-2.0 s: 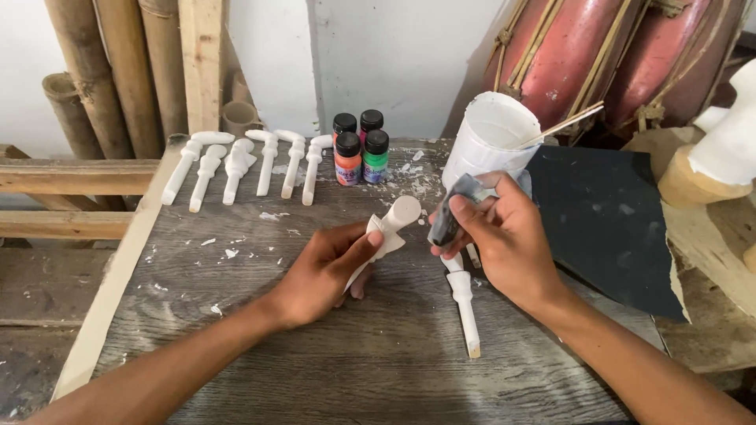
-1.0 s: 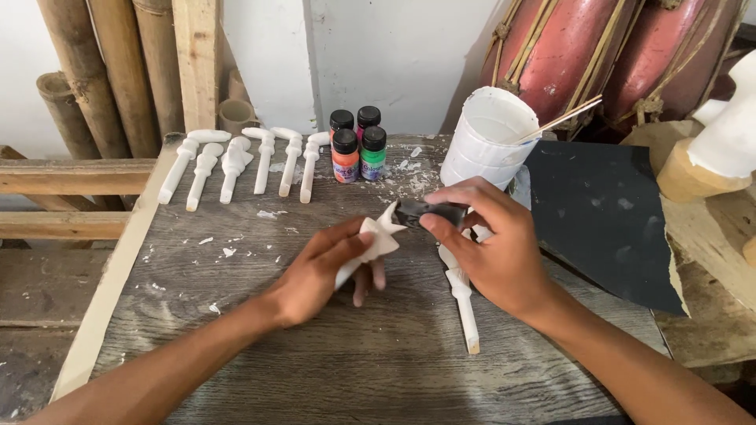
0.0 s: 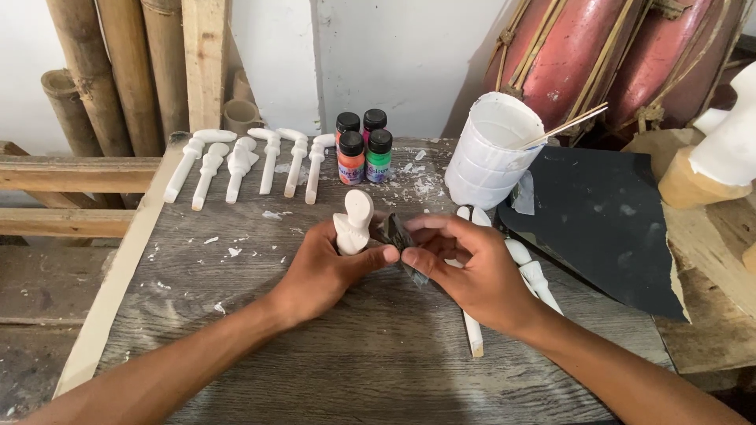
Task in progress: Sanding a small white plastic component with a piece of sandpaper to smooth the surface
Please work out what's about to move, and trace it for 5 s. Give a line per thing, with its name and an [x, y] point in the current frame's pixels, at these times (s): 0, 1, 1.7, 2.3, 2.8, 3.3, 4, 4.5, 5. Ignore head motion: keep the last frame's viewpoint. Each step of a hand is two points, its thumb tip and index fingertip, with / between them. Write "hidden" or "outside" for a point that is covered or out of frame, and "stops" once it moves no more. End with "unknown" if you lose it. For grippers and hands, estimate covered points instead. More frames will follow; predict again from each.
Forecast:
white carved figurine piece: [353, 229] [341, 220] [333, 222] [319, 222] [354, 246] [342, 225] [359, 255] [354, 242] [349, 234]
small folded gray sandpaper: [400, 240] [405, 247] [400, 235] [396, 223] [425, 224] [402, 232] [400, 250] [402, 241] [404, 242]
left hand: [402, 249]/[400, 232] [379, 227]/[376, 227] [386, 231]/[369, 248] [375, 222]/[363, 220] [407, 271]/[400, 235] [390, 245]/[387, 237] [393, 272]/[377, 262] [396, 257]/[399, 250] [393, 256]/[392, 255]
right hand: [407, 256]/[406, 226] [420, 237]/[418, 222] [431, 232]/[440, 203] [424, 247]/[420, 266] [445, 236]/[428, 255] [417, 248]/[415, 242] [396, 265]/[415, 262] [408, 270]/[419, 248] [416, 261]/[440, 248]

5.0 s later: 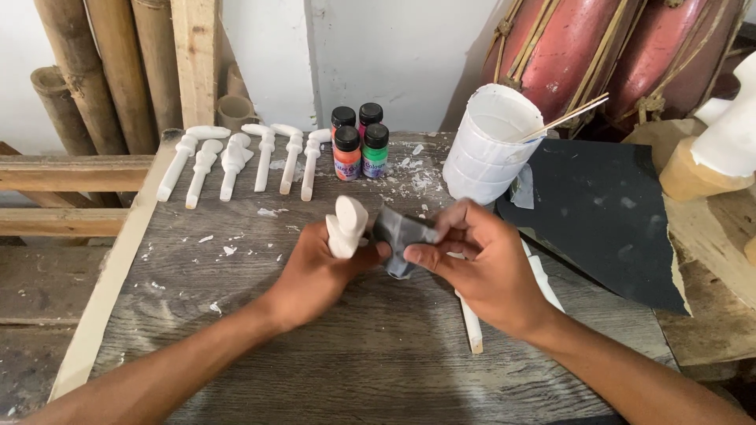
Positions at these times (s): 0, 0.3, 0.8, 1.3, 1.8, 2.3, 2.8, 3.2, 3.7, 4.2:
white carved figurine piece: [345, 231] [335, 222] [352, 247] [331, 210] [368, 231] [371, 243] [377, 234] [366, 230] [374, 233] [395, 253]
small folded gray sandpaper: [400, 238] [405, 233] [412, 238] [408, 213] [429, 197] [396, 230] [437, 218] [435, 228] [438, 224] [435, 243]
left hand: [389, 252]/[389, 252] [386, 240]/[372, 226] [398, 261]/[379, 260] [369, 216]/[366, 210] [357, 221]/[388, 228] [368, 245]/[390, 221] [382, 241]/[377, 261] [359, 238]/[374, 245] [371, 239]/[387, 228] [384, 243]/[415, 244]
right hand: [413, 257]/[437, 244] [414, 249]/[428, 239] [406, 253]/[428, 220] [439, 240]/[412, 211] [435, 224]/[447, 223] [402, 257]/[409, 230] [434, 223]/[429, 214] [423, 236]/[433, 228] [439, 231]/[418, 233] [409, 246]/[431, 248]

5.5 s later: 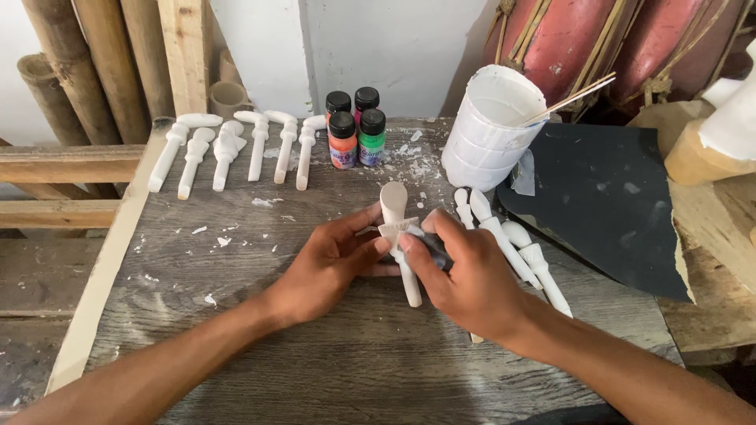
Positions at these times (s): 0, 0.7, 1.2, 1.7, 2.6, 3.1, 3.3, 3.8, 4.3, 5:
small folded gray sandpaper: [430, 246] [425, 249] [417, 246] [418, 239] [422, 241] [417, 243] [420, 239] [414, 255] stops
right hand: [412, 236]/[427, 260] [400, 247]/[419, 259] [395, 244]/[417, 253] [400, 238]/[420, 240] [403, 241]/[423, 242] [398, 246]/[419, 250] [401, 243]/[421, 241] [393, 256]/[414, 256] stops

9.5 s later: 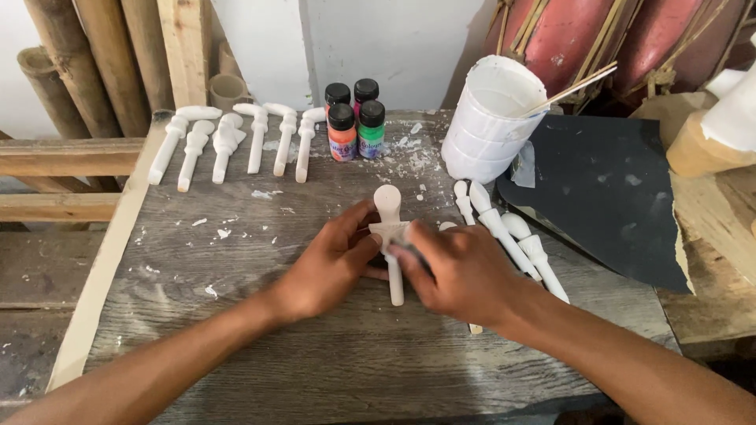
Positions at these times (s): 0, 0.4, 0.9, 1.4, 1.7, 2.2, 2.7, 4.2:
small folded gray sandpaper: [408, 247] [416, 233] [414, 237] [411, 241] [406, 249] [405, 248] [404, 249] [414, 235]
right hand: [393, 253]/[411, 251] [400, 233]/[419, 236] [398, 236]/[420, 243] [393, 243]/[413, 250] [390, 247]/[411, 252] [390, 247]/[409, 251] [388, 252]/[413, 258] [397, 236]/[414, 243]

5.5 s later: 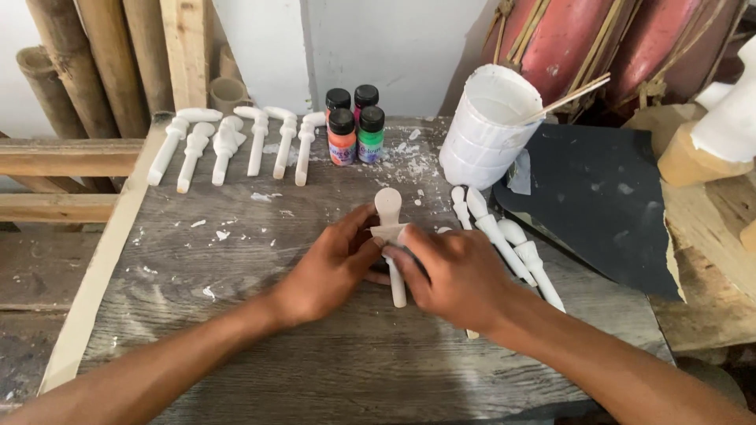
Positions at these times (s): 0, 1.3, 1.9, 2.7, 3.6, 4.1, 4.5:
small folded gray sandpaper: [405, 249] [421, 227] [419, 230] [409, 241] [410, 234] [405, 242] [413, 230]
right hand: [388, 253]/[405, 252] [402, 230]/[422, 227] [402, 229]/[421, 242] [394, 240]/[412, 248] [398, 239]/[412, 244] [390, 246]/[415, 253] [398, 236]/[420, 245]

